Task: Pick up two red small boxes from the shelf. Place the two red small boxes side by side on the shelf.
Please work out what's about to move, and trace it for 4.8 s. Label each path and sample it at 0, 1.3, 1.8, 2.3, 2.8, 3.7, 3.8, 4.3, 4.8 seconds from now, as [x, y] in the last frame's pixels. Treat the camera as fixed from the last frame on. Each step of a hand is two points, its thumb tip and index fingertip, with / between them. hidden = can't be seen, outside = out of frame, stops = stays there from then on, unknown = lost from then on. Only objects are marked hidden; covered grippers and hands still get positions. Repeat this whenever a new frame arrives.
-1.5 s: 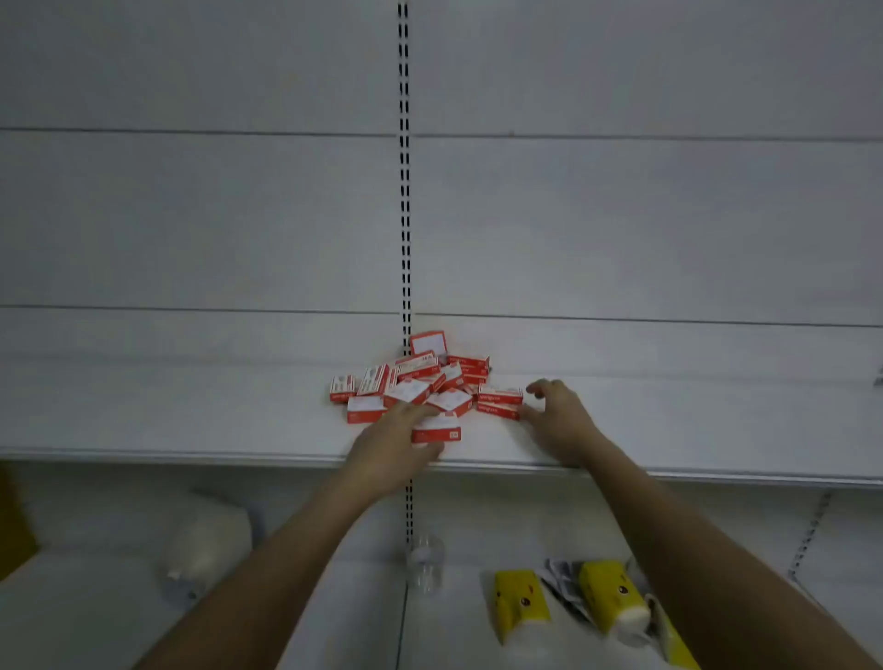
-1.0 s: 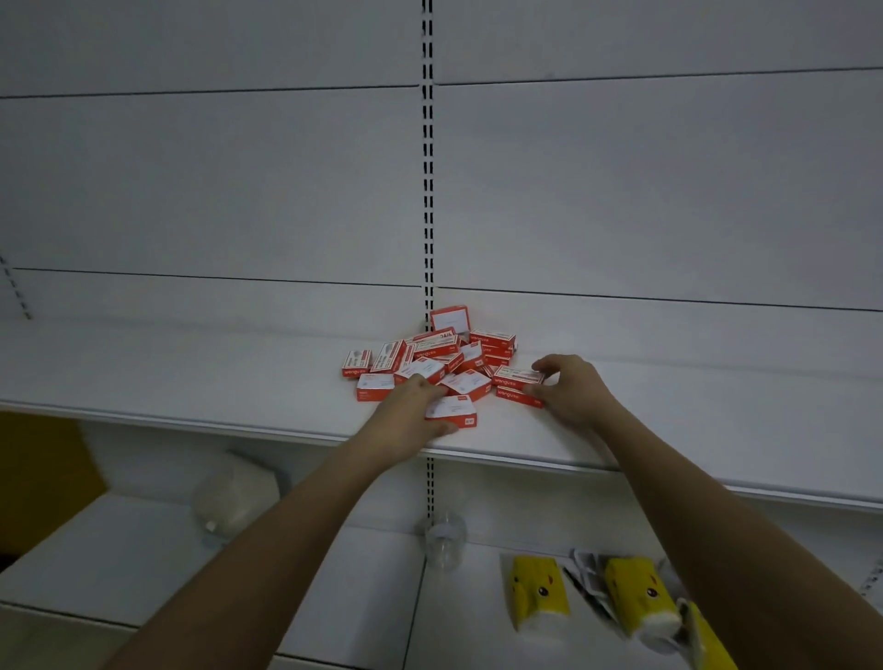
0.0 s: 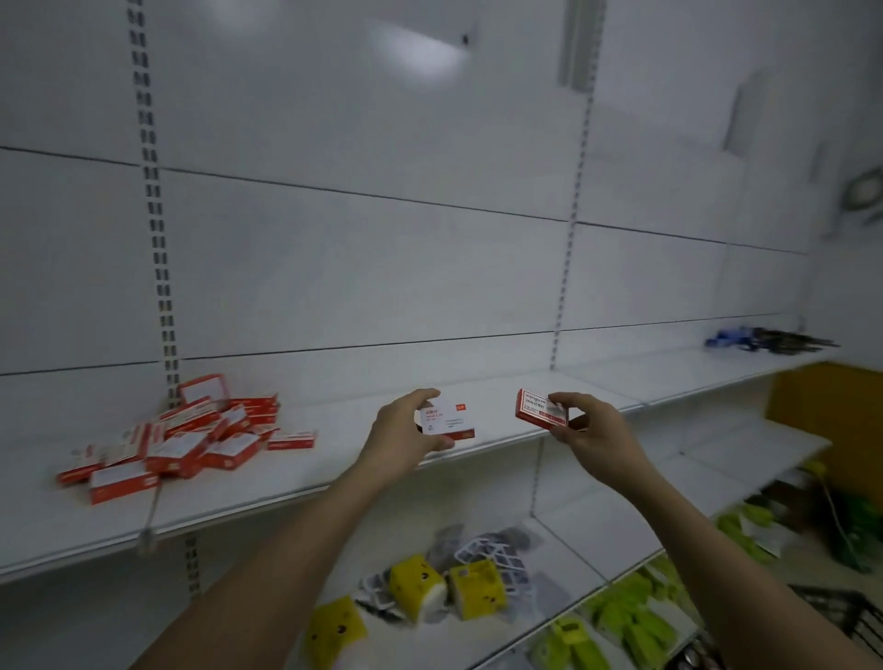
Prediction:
small red box with white face: [447, 421] [758, 401] [705, 367] [605, 359] [588, 361] [614, 356] [614, 356] hidden hidden
small red-bordered staple box: [541, 409] [844, 419] [751, 370] [638, 354] [618, 357] [649, 350] [649, 350] hidden hidden
left hand: [452, 444]/[440, 395] [762, 414]/[752, 390] [706, 375]/[694, 358] [602, 369]/[588, 357] [580, 371]/[572, 362] [605, 353]/[588, 365] [607, 355]/[590, 370] [601, 400]/[570, 421] [432, 458]/[393, 483]
right hand: [552, 428]/[550, 397] [858, 433]/[851, 405] [754, 380]/[748, 366] [639, 362]/[631, 353] [617, 362]/[608, 357] [619, 347]/[602, 354] [620, 349]/[601, 358] [595, 390]/[563, 399] [441, 437]/[409, 442]

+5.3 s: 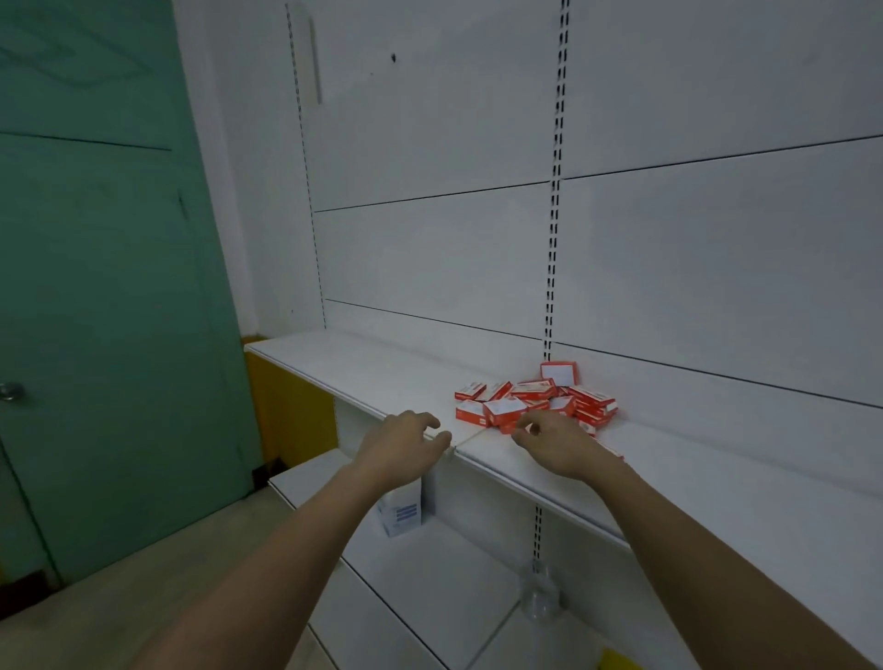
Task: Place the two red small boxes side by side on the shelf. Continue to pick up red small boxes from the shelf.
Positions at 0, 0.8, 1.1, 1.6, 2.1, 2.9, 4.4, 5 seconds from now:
small red box with white face: [505, 410] [497, 403] [495, 381] [513, 347] [514, 352] [514, 352] [538, 441] hidden
small red-bordered staple box: [533, 390] [533, 390] [533, 390] [533, 386] [562, 356] [563, 357] [624, 503] hidden
left hand: [450, 430]/[439, 421] [503, 420]/[497, 401] [497, 392]/[502, 375] [515, 362]/[520, 340] [515, 366]/[521, 342] [517, 367]/[523, 341] [521, 460]/[551, 420] unknown
right hand: [513, 430]/[516, 431] [546, 386]/[537, 381] [538, 385]/[544, 374] [537, 391]/[540, 374] [564, 366]/[567, 345] [559, 367]/[564, 342] [607, 521]/[651, 488] unknown

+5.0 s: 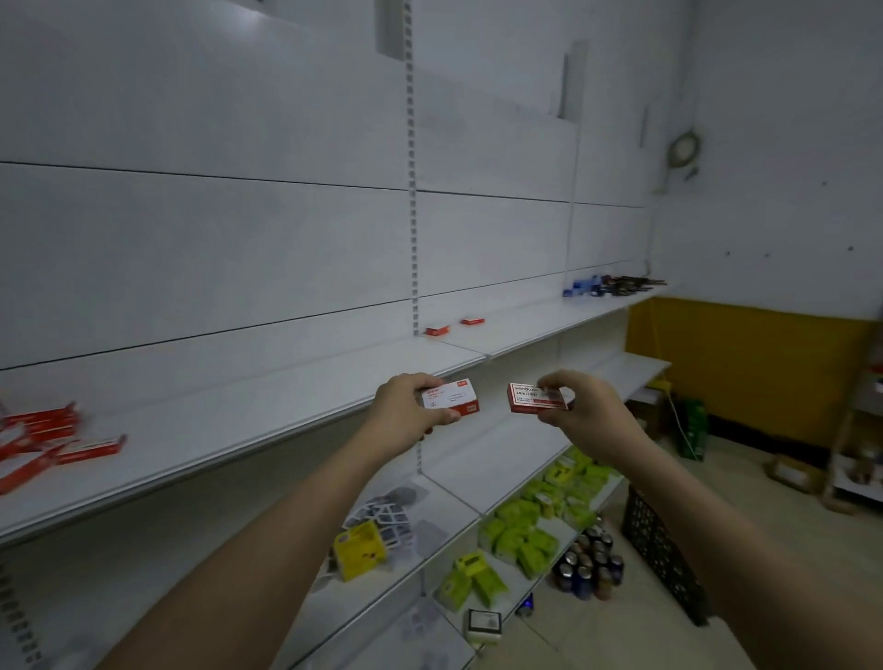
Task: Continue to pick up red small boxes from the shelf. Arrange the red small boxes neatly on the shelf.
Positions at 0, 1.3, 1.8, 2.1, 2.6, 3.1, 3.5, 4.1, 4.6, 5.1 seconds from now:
small red box with white face: [450, 398] [522, 334] [492, 323] [476, 321] [474, 320] [468, 321] [466, 321] [466, 321] [466, 321] hidden
small red-bordered staple box: [537, 398] [575, 330] [539, 315] [515, 314] [502, 309] [498, 311] [498, 312] [514, 303] [514, 303] hidden
left hand: [455, 416]/[445, 383] [528, 339]/[514, 327] [500, 327]/[483, 317] [481, 325]/[466, 318] [480, 319]/[467, 320] [471, 323]/[463, 317] [469, 322]/[460, 316] [481, 309]/[467, 304] [484, 322]/[461, 329] [452, 355]/[422, 376]
right hand: [542, 416]/[537, 386] [579, 336]/[573, 325] [542, 320]/[536, 310] [517, 318]/[512, 310] [505, 313]/[500, 309] [501, 314]/[496, 309] [500, 315]/[495, 310] [503, 292]/[499, 292] [496, 319]/[483, 324] [442, 353]/[428, 362]

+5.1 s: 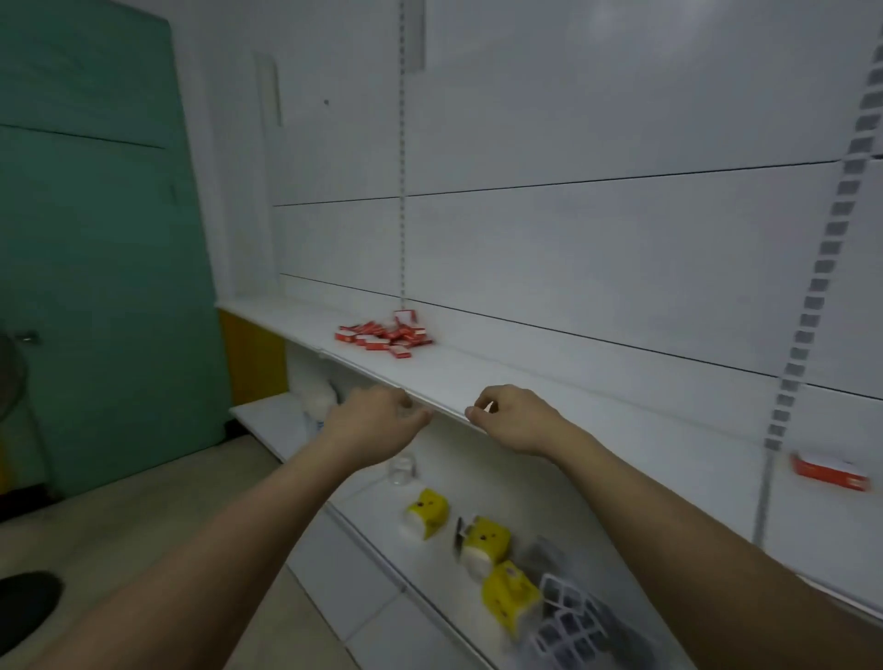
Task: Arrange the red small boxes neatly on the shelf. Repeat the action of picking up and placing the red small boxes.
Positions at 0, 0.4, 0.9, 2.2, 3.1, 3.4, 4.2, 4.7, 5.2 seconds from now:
small red box with white face: hidden [342, 332] [342, 332] [358, 343] [350, 334] [350, 335] [346, 322] [350, 308] [356, 318]
small red-bordered staple box: hidden hidden hidden [374, 328] [365, 321] [363, 326] [358, 320] [356, 307] [337, 315]
left hand: [433, 405]/[412, 405] [325, 375]/[314, 375] [324, 341]/[319, 344] [343, 327]/[350, 324] [339, 333]/[342, 319] [339, 336]/[345, 321] [335, 325]/[334, 309] [327, 309]/[335, 296] [320, 313]/[336, 302]
right hand: [465, 406]/[474, 413] [368, 371]/[378, 378] [351, 337]/[357, 340] [367, 327]/[382, 321] [362, 326]/[369, 313] [362, 331]/[366, 318] [357, 327]/[360, 312] [349, 314]/[362, 303] [332, 322]/[341, 310]

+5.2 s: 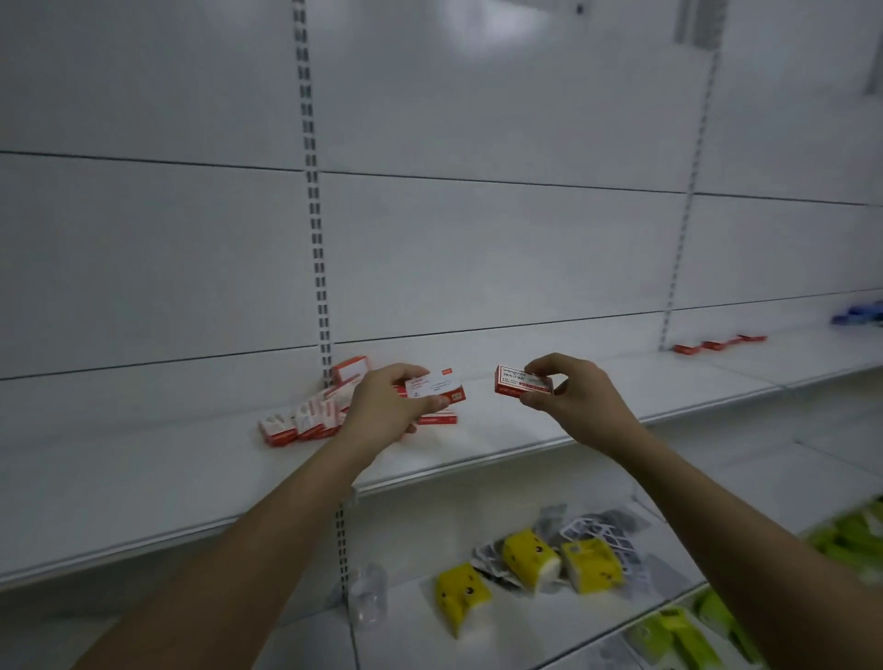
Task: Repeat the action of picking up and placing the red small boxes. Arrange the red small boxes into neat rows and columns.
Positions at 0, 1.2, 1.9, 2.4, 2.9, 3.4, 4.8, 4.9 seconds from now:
small red box with white face: [435, 388] outside [824, 356] [805, 334] [807, 333] [798, 332] [854, 339] hidden
small red-bordered staple box: [523, 383] outside [869, 364] [801, 343] [764, 343] [759, 342] hidden hidden
left hand: [445, 402]/[429, 373] outside [820, 368]/[796, 352] [758, 353]/[736, 340] [738, 356]/[734, 352] [728, 357]/[719, 348] [780, 418]/[729, 426] [771, 421]/[716, 428]
right hand: [525, 397]/[525, 372] outside [874, 370]/[865, 357] [806, 347]/[795, 337] [774, 346]/[762, 343] [771, 344]/[754, 339] [765, 420]/[752, 423] [756, 425]/[742, 427]

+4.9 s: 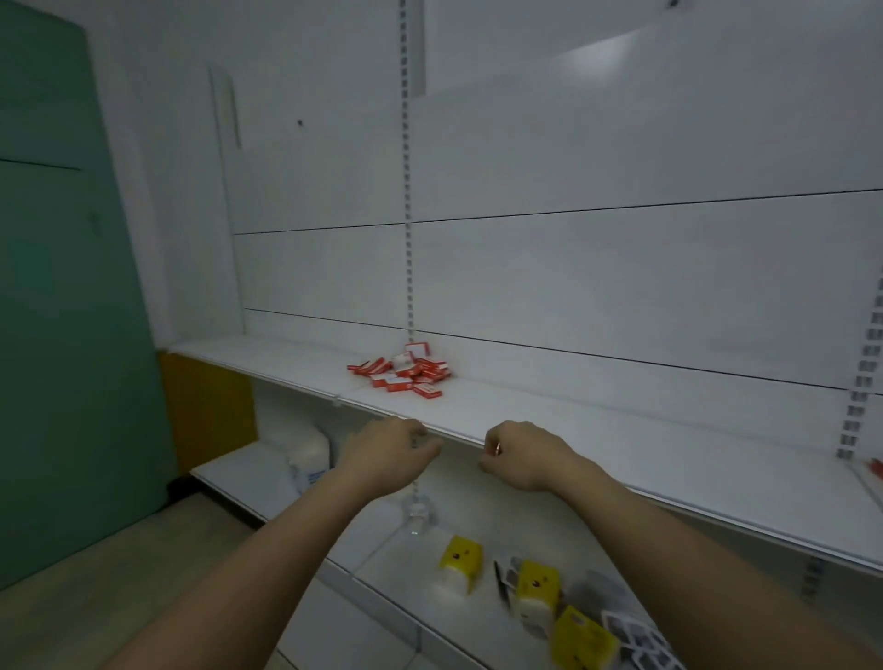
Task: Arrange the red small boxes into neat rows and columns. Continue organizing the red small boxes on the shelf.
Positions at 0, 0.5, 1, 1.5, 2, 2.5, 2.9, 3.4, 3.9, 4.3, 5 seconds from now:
small red-bordered staple box: hidden [358, 364] [358, 364] [357, 363] [351, 352] [362, 352] [373, 352] [408, 366] [405, 375] [402, 373] [398, 366]
small red box with white face: hidden [379, 382] [379, 382] [379, 382] [379, 382] [379, 382] [379, 382] [383, 378] [388, 385] [378, 375] [363, 356]
left hand: [441, 438]/[427, 432] [361, 407]/[355, 404] [334, 372]/[332, 371] [338, 358]/[343, 355] [343, 343]/[351, 347] [356, 343]/[363, 347] [368, 348]/[376, 344] [376, 372]/[377, 365] [376, 385]/[384, 368] [371, 383]/[375, 362] [350, 363]/[360, 350]
right hand: [479, 458]/[491, 463] [387, 402]/[392, 406] [366, 362]/[369, 365] [349, 366]/[362, 348] [342, 362]/[348, 337] [350, 361]/[365, 336] [367, 363]/[380, 340] [400, 368]/[410, 359] [398, 377]/[409, 365] [398, 378]/[406, 363] [389, 373]/[400, 359]

